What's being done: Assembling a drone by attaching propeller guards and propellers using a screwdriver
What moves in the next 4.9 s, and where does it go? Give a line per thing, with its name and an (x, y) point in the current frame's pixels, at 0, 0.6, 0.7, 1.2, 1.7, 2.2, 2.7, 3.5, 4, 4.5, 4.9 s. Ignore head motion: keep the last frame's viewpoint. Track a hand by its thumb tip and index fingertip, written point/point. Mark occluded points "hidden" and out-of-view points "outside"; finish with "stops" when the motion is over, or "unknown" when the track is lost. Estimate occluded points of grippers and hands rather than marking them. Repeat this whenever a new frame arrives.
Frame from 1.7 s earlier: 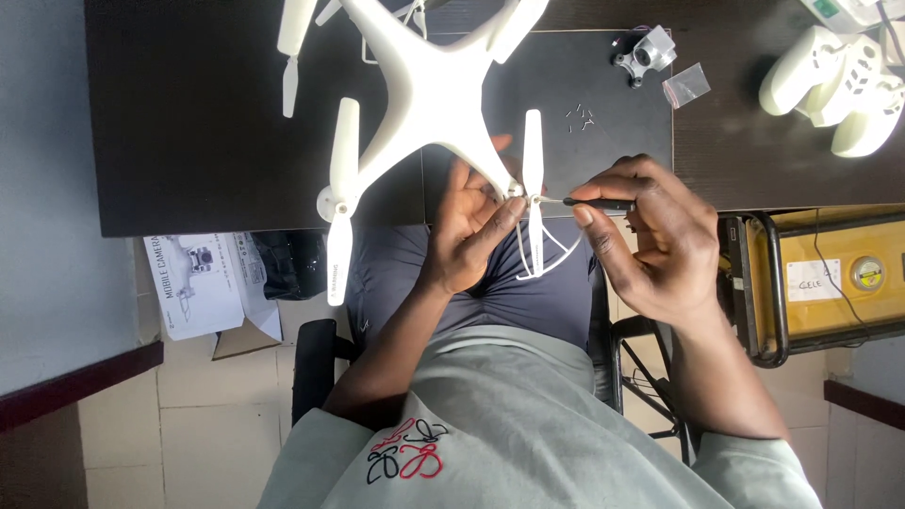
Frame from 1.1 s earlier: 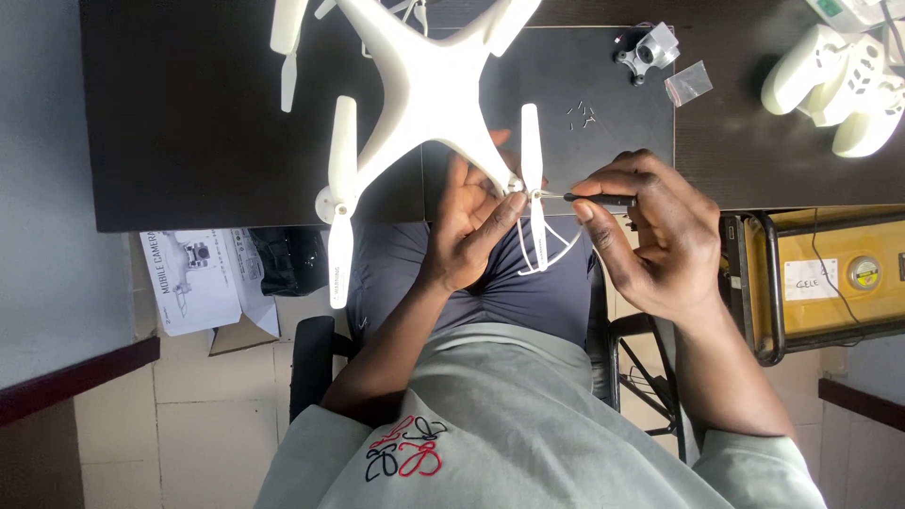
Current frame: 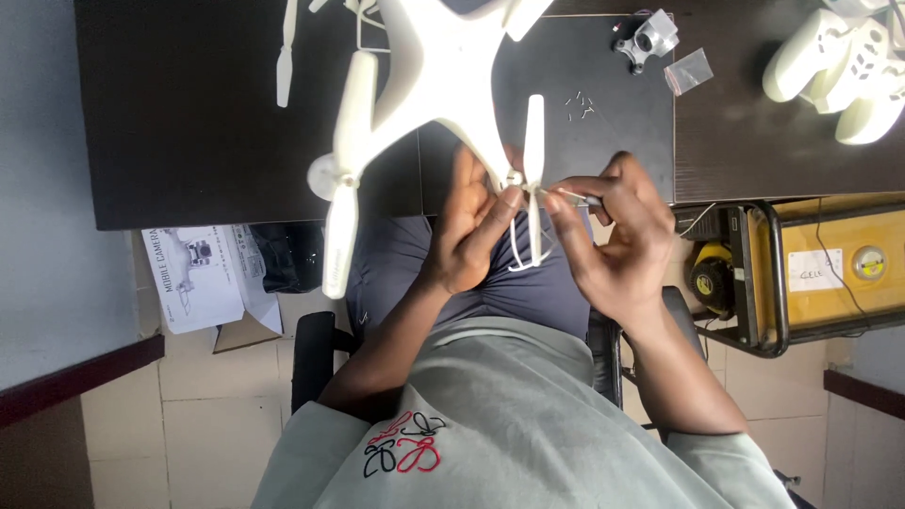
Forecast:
white quadcopter drone: (441, 68) (433, 79) (426, 72) (423, 71) (434, 60) (445, 37) (435, 37) (435, 38) (441, 42) (446, 42) (441, 49)
small black screwdriver: (580, 199) (587, 165) (573, 190) (611, 225) (595, 206) (572, 160) (562, 155) (563, 162) (555, 166) (563, 172) (571, 177)
left hand: (514, 194)/(498, 126) (509, 194)/(499, 145) (506, 193)/(493, 140) (516, 201)/(487, 110) (521, 184)/(493, 100) (512, 153)/(508, 104) (514, 159)/(487, 82) (511, 161)/(483, 76) (509, 171)/(492, 113) (509, 175)/(487, 96) (505, 186)/(496, 135)
right hand: (557, 191)/(559, 185) (593, 179)/(569, 158) (617, 190)/(570, 163) (609, 229)/(630, 214) (599, 208)/(606, 195) (576, 163)/(586, 145) (566, 160)/(580, 144) (555, 174)/(573, 148) (543, 171)/(582, 170) (563, 182)/(583, 168) (561, 186)/(582, 166)

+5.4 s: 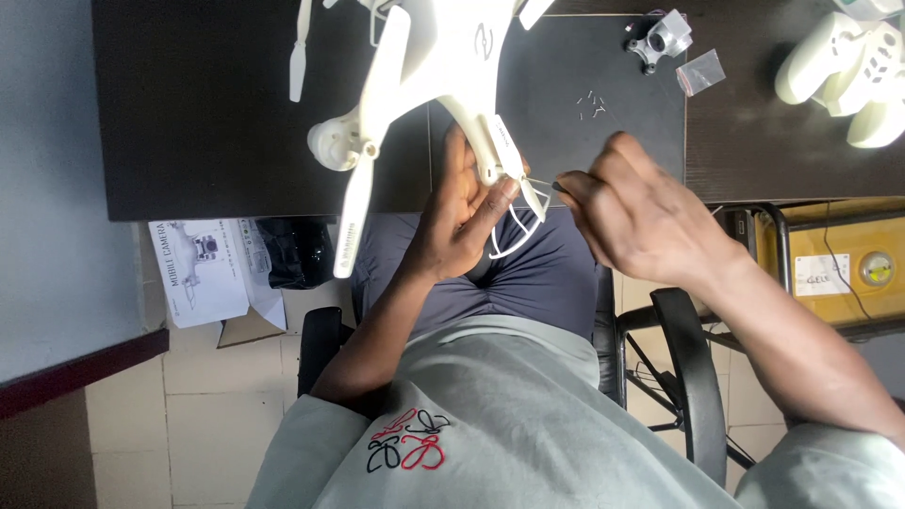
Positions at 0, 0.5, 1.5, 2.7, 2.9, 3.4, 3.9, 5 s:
white quadcopter drone: (455, 54) (458, 61) (453, 58) (452, 53) (451, 54) (447, 61) (442, 48) (443, 69)
small black screwdriver: (560, 187) (550, 180) (558, 191) (555, 193) (552, 190) (542, 186) (539, 195) (529, 190)
left hand: (511, 185)/(500, 135) (505, 182)/(491, 133) (507, 190)/(493, 130) (504, 189)/(497, 145) (502, 188)/(492, 135) (493, 189)/(472, 123) (488, 189)/(481, 125) (490, 192)/(463, 125)
right hand: (574, 192)/(575, 178) (551, 188)/(563, 185) (572, 203)/(576, 183) (558, 198)/(590, 205) (556, 195)/(582, 194) (543, 193)/(558, 196) (544, 218)/(553, 199) (539, 200)/(542, 210)

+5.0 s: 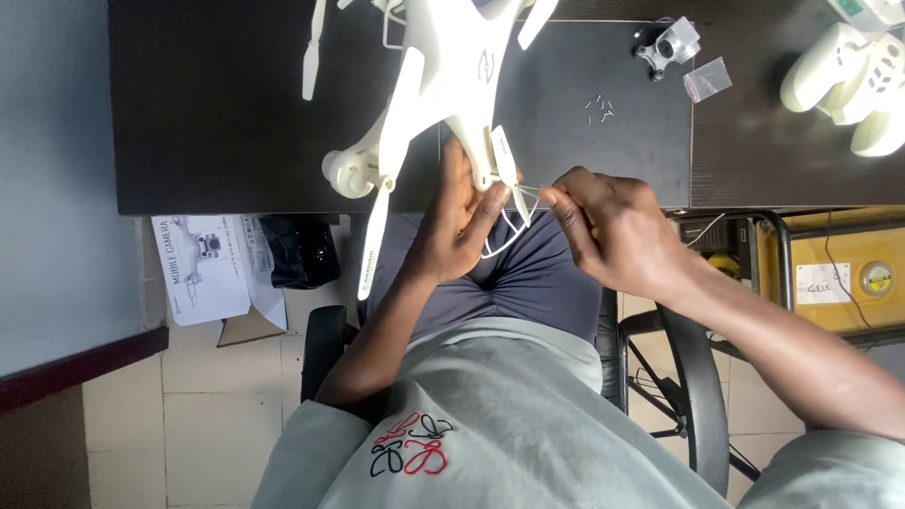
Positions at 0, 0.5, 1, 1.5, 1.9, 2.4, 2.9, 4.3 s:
white quadcopter drone: (458, 71) (477, 45) (509, 23) (479, 47) (477, 73) (479, 56) (474, 73) (498, 53)
small black screwdriver: (542, 191) (569, 194) (583, 186) (567, 190) (554, 188) (555, 194) (558, 197) (573, 209)
left hand: (502, 193)/(476, 126) (518, 188)/(509, 118) (540, 181)/(538, 108) (522, 185)/(512, 127) (520, 192)/(503, 125) (515, 188)/(501, 121) (514, 194)/(492, 129) (533, 199)/(533, 148)
right hand: (551, 201)/(554, 211) (578, 202)/(608, 209) (608, 193)/(610, 178) (595, 193)/(584, 190) (564, 185)/(569, 210) (583, 201)/(572, 201) (564, 211)/(579, 213) (606, 213)/(592, 202)

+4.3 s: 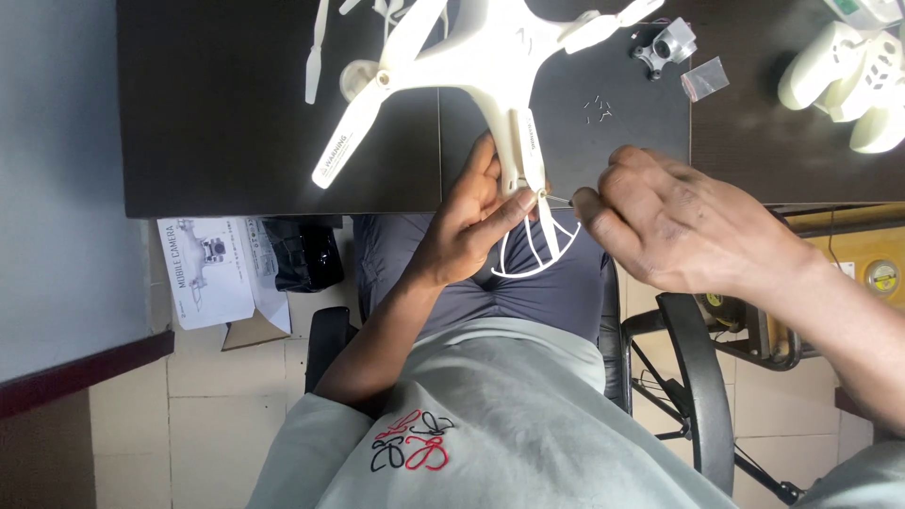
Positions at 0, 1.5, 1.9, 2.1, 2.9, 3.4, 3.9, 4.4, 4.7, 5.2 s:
white quadcopter drone: (495, 49) (493, 69) (493, 72) (477, 73) (484, 64) (475, 68) (483, 82) (481, 69) (490, 74) (480, 83)
small black screwdriver: (570, 202) (562, 210) (562, 209) (559, 203) (557, 198) (558, 204) (559, 192) (558, 209) (562, 216) (551, 205)
left hand: (531, 193)/(531, 143) (529, 205)/(528, 153) (527, 204)/(524, 150) (520, 199)/(504, 136) (521, 196)/(508, 132) (520, 199)/(502, 134) (505, 211)/(524, 182) (523, 199)/(520, 154) (529, 206)/(523, 149) (522, 210)/(502, 147)
right hand: (603, 205)/(589, 195) (571, 216)/(577, 198) (588, 210)/(580, 207) (574, 223)/(569, 218) (585, 206)/(576, 199) (584, 218)/(570, 205) (581, 197)/(570, 225) (576, 211)/(590, 219) (579, 213)/(583, 211) (561, 211)/(556, 221)

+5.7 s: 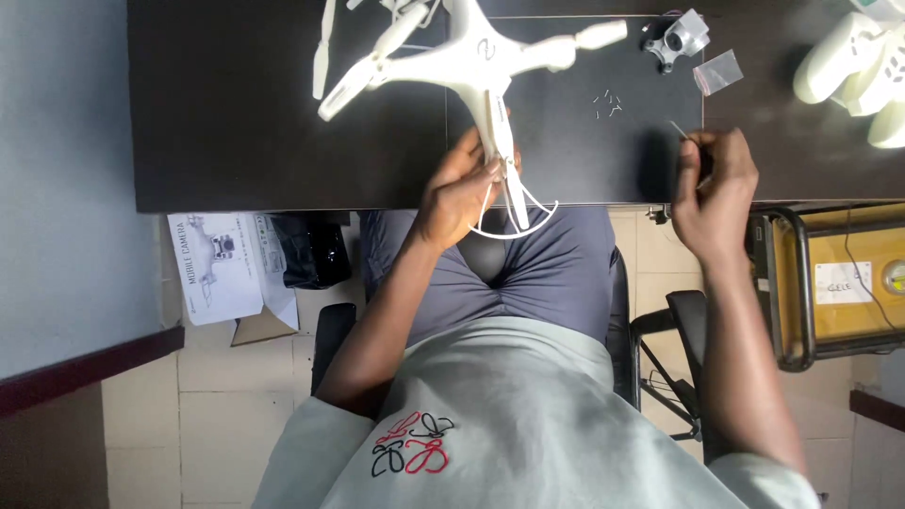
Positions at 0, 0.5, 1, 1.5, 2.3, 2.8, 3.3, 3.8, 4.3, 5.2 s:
white quadcopter drone: (475, 59) (503, 65) (524, 68) (516, 74) stops
small black screwdriver: (686, 136) (677, 144) (669, 147) (597, 150) stops
left hand: (497, 165)/(499, 119) (507, 157)/(520, 118) (514, 147)/(535, 120) (526, 149)/(524, 138) (496, 169)/(513, 125) (640, 243)/(630, 246) (644, 324)/(691, 190) (579, 316)/(657, 283) (568, 189)/(547, 197) (519, 196)/(491, 153)
right hand: (690, 145)/(684, 140) (680, 155)/(684, 149) (673, 156)/(683, 171) (590, 161)/(619, 138) (644, 237)/(611, 212) (559, 240)/(550, 274) (549, 236)/(557, 147) (580, 372)/(534, 321) (518, 250)/(550, 282) (612, 186)/(616, 169)

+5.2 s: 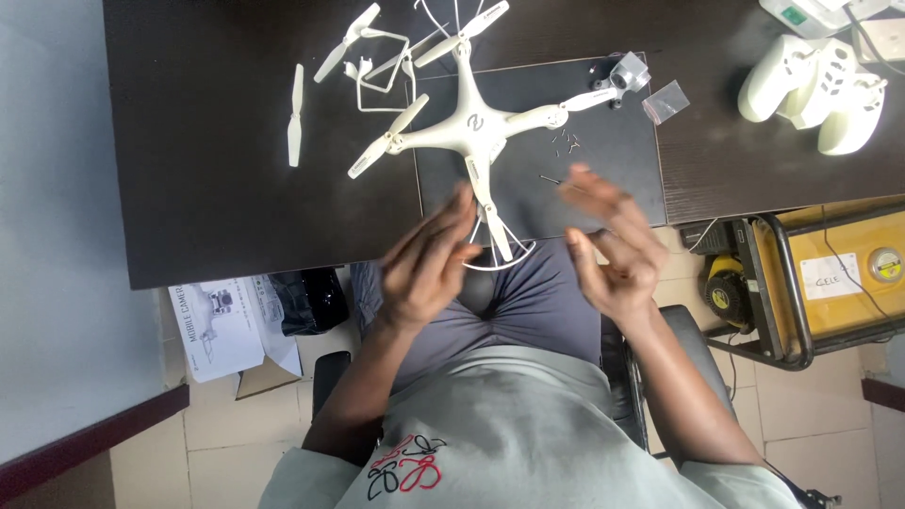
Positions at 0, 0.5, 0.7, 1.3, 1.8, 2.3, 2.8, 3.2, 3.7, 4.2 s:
white quadcopter drone: (474, 130) (474, 130) (474, 130) (473, 121) (423, 109) (494, 160) (499, 172) (494, 150) (564, 103) (528, 127)
small black screwdriver: (557, 181) (565, 178) (604, 161) (601, 164) (603, 169) hidden hidden hidden hidden hidden
left hand: (482, 243)/(450, 208) (449, 176)/(446, 168) (456, 162)/(455, 145) (483, 177)/(496, 111) (432, 146)/(394, 96) (500, 215)/(462, 125) (493, 214)/(481, 140) (507, 187)/(459, 109) (552, 180)/(530, 118) (492, 228)/(488, 187)
right hand: (564, 228)/(566, 212) (571, 184)/(581, 185) (609, 171)/(613, 162) (609, 175)/(605, 158) (607, 174)/(599, 163) (547, 202)/(514, 191) (532, 164)/(510, 199) (527, 185)/(552, 164) (531, 142)/(581, 146) (539, 144)/(534, 145)

